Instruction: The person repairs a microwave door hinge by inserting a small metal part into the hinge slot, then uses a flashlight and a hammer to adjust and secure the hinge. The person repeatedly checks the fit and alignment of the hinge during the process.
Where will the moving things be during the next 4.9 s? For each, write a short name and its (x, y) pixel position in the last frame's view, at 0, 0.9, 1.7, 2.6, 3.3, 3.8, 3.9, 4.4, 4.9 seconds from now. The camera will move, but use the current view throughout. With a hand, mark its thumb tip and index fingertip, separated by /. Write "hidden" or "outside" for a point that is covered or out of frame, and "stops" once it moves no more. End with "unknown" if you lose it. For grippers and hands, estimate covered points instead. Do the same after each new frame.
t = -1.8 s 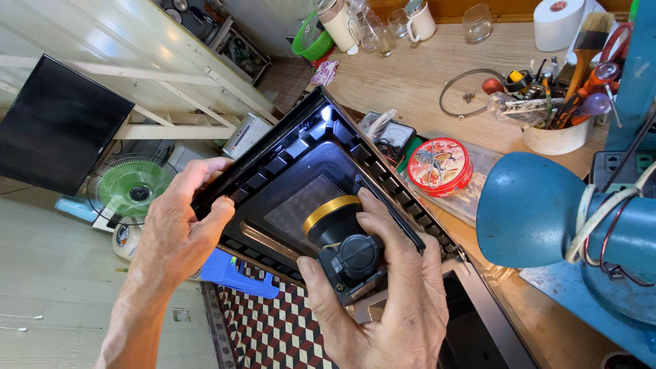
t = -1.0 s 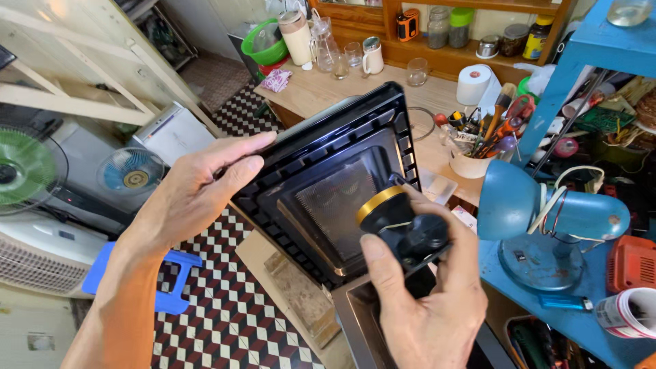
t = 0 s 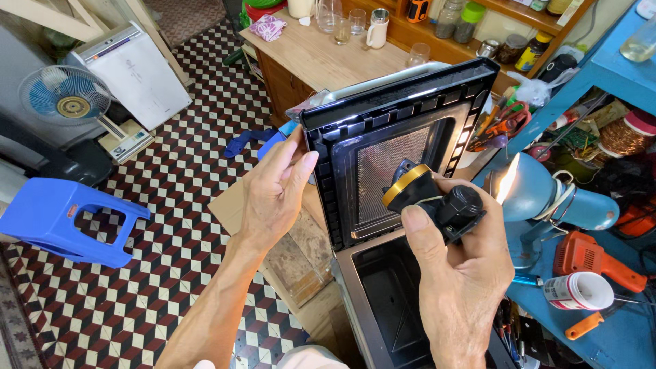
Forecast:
black microwave door: (395, 159) (378, 162) (349, 170) (361, 213) stops
black flashlight with gold rim: (436, 202) (388, 273) (381, 241) (437, 348) outside outside outside outside outside
small black plastic latch piece: hidden hidden hidden (457, 348) outside outside stops
orange-handled knife: (587, 324) (587, 324) (587, 324) (587, 324) (587, 324) (587, 324) (587, 324) outside outside
left hand: (312, 159)/(304, 123) (297, 190)/(306, 165) (284, 193)/(283, 179) (419, 312)/(440, 339) (517, 346)/(523, 351) (606, 366)/(581, 342) (600, 354)/(579, 342) (583, 337)/(575, 332) outside/(580, 320)
right hand: (411, 212)/(441, 187) (354, 271)/(386, 243) (316, 250)/(354, 225) (394, 352)/(447, 337) outside outside (610, 357)/(628, 357) (600, 329)/(608, 341) outside

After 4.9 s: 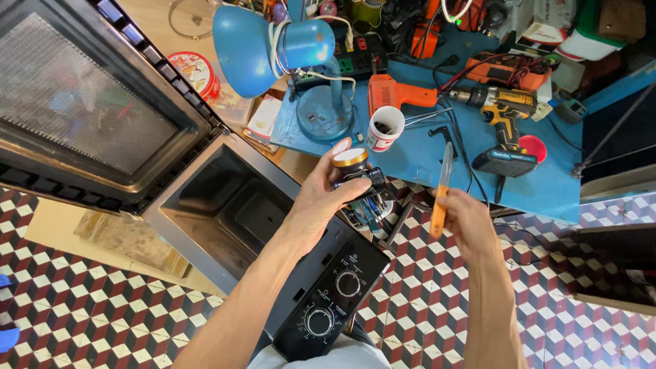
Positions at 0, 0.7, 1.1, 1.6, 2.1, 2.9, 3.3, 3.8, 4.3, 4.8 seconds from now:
black microwave door: (82, 103) (82, 103) (82, 103) (82, 103) (82, 103) (53, 74) (65, 83) (60, 69) (55, 78) (51, 78)
black flashlight with gold rim: (355, 172) (304, 182) (227, 193) (250, 200) hidden hidden (252, 214) stops
orange-handled knife: (442, 192) (431, 219) (407, 229) (386, 266) (283, 170) (169, 112) (111, 143) (108, 144) (359, 145) (368, 28)
blue desk lamp: (282, 56) (282, 56) (282, 56) (282, 56) (282, 56) (282, 56) (282, 56) (282, 56) (282, 56) (311, 61)
left hand: (362, 182)/(350, 143) (317, 198)/(298, 152) (242, 196)/(226, 175) (265, 195)/(252, 193) (266, 187)/(263, 185) outside outside outside outside outside
right hand: (441, 198)/(434, 193) (437, 248)/(426, 219) (419, 250)/(406, 235) (381, 278)/(381, 264) (289, 185)/(289, 153) (135, 107)/(127, 97) (71, 119)/(47, 98) (65, 117)/(41, 100) (331, 133)/(321, 141) (343, 29)/(352, 55)

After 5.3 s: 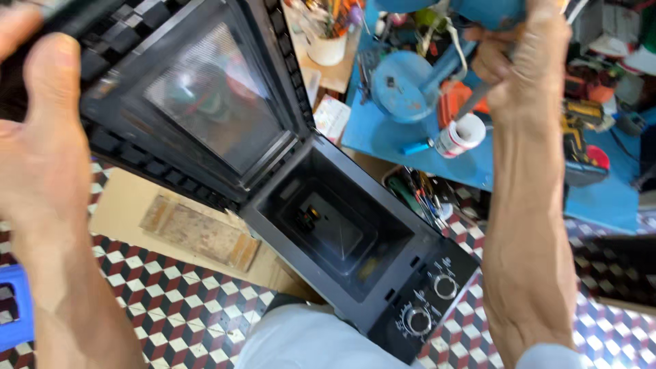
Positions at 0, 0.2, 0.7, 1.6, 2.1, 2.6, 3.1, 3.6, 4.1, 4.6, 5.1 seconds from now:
black microwave door: (195, 103) (194, 92) (196, 85) (193, 89) (194, 93) (202, 101) (211, 111) stops
black flashlight with gold rim: (308, 216) (308, 216) (308, 216) (308, 216) (308, 216) (308, 216) (308, 216) (314, 213) (293, 202) (253, 181) (243, 156)
orange-handled knife: (482, 94) (508, 74) (530, 22) (490, 33) (452, 47) (529, 94) (524, 205) (570, 308) (448, 207) (285, 191) (283, 177)
blue desk lamp: (441, 36) (451, 17) (433, 10) (420, 42) (390, 59) (317, 62) stops
left hand: (58, 73)/(49, 35) (68, 83)/(48, 41) (67, 67)/(47, 33) (62, 33)/(50, 0) (115, 91)/(103, 60) unknown
right hand: outside/(499, 11) outside/(509, 2) outside/(477, 19) (466, 15)/(454, 41) (422, 40)/(423, 57) (502, 91)/(491, 90) (502, 198)/(492, 205) (542, 266)/(523, 271) (406, 207)/(417, 191) (245, 207)/(258, 166) (228, 175)/(240, 160)

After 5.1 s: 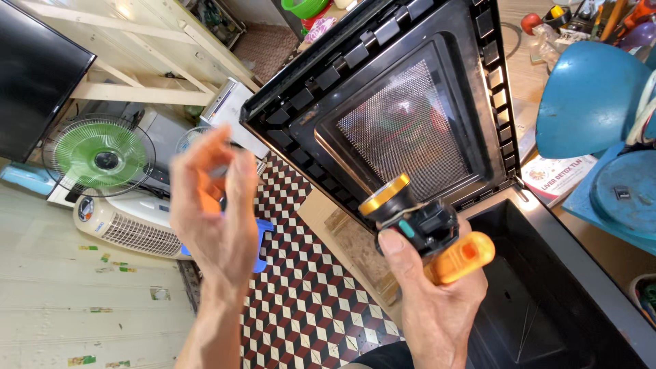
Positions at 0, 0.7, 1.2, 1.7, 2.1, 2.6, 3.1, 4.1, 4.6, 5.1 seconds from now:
black microwave door: (395, 118) (389, 120) (375, 126) (370, 129) (368, 134) (363, 139) (370, 134) (358, 146) (351, 134) (346, 123)
black flashlight with gold rim: (412, 217) (337, 172) (338, 177) (318, 196) (317, 197) (300, 218) (316, 209) (306, 226) (361, 178) (386, 151)
orange-handled knife: (456, 259) (365, 210) (363, 221) (341, 248) (333, 259) (324, 271) (337, 264) (340, 275) (386, 240) (403, 213)
left hand: (260, 161)/(242, 130) (258, 139)/(237, 97) (234, 147)/(216, 106) (226, 153)/(205, 112) (222, 159)/(203, 119) (214, 168)/(194, 128) (206, 131)/(213, 116) (184, 133)/(196, 125) (195, 133)/(200, 127) (211, 125)/(215, 119)
right hand: (387, 235)/(408, 220) (318, 193)/(352, 170) (314, 200)/(352, 167) (290, 220)/(344, 176) (279, 224)/(346, 169) (267, 251)/(327, 174) (278, 235)/(343, 165) (269, 254)/(337, 184) (326, 197)/(396, 154) (353, 172)/(423, 125)

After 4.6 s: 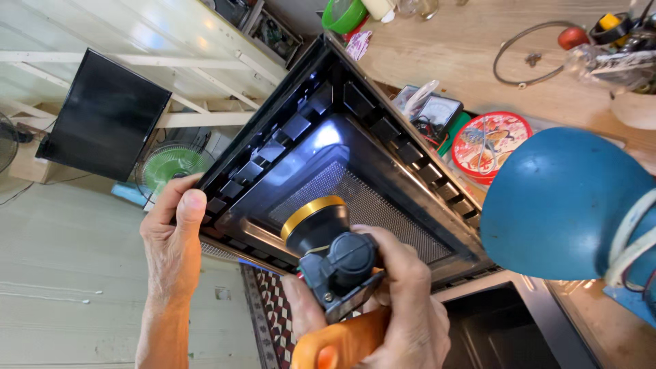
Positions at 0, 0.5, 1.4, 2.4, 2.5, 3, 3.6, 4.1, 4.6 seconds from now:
black microwave door: (343, 190) (338, 179) (341, 182) (308, 209) (313, 210) (350, 204) (372, 200) (342, 185) (348, 186)
black flashlight with gold rim: (333, 256) (362, 227) (429, 188) (374, 237) (381, 242) (528, 208) (514, 220) (380, 231) (425, 242)
orange-handled knife: (343, 343) (366, 312) (437, 266) (400, 332) (412, 337) (542, 305) (489, 312) (371, 327) (406, 332)
left hand: (195, 192)/(208, 180) (210, 184)/(222, 172) (274, 158)/(248, 114) (309, 198)/(262, 138) (317, 198)/(264, 131) (356, 138)/(310, 71) (376, 101)/(331, 29) (312, 89)/(298, 42) (320, 93)/(298, 51)
right hand: (292, 278)/(364, 237) (317, 255)/(397, 203) (382, 221)/(472, 180) (335, 269)/(413, 209) (345, 273)/(427, 212) (468, 242)/(601, 197) (444, 251)/(591, 213) (349, 265)/(428, 222) (388, 270)/(475, 235)

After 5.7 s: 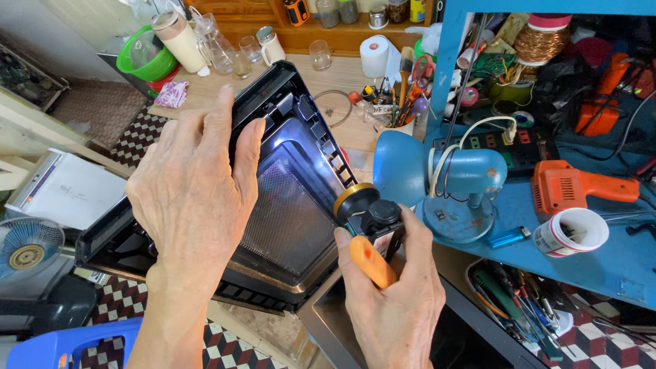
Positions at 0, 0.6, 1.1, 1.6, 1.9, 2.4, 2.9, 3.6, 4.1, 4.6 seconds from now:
black microwave door: (266, 205) (270, 210) (274, 221) (269, 220) (272, 222) (271, 223) (249, 193) (251, 192) (246, 184) (250, 177)
black flashlight with gold rim: (369, 217) (403, 245) (410, 273) (401, 269) (406, 269) (412, 273) (428, 221) (447, 165) (430, 170) (429, 170)
orange-handled knife: (373, 262) (410, 279) (416, 303) (411, 300) (418, 299) (426, 303) (456, 264) (522, 257) (494, 269) (495, 276)
left hand: (260, 122)/(227, 90) (269, 122)/(232, 89) (226, 167)/(214, 124) (221, 171)/(216, 128) (231, 163)/(228, 127) (250, 143)/(242, 111) (177, 192)/(160, 152) (212, 262)/(177, 206) (218, 276)/(181, 216) (221, 284)/(187, 224)
right hand: (343, 240)/(399, 210) (384, 259)/(425, 246) (392, 286)/(427, 275) (385, 282)/(416, 270) (390, 281)/(420, 271) (396, 284)/(426, 274) (401, 237)/(438, 214) (407, 199)/(459, 149) (393, 205)/(459, 156) (391, 205)/(448, 151)

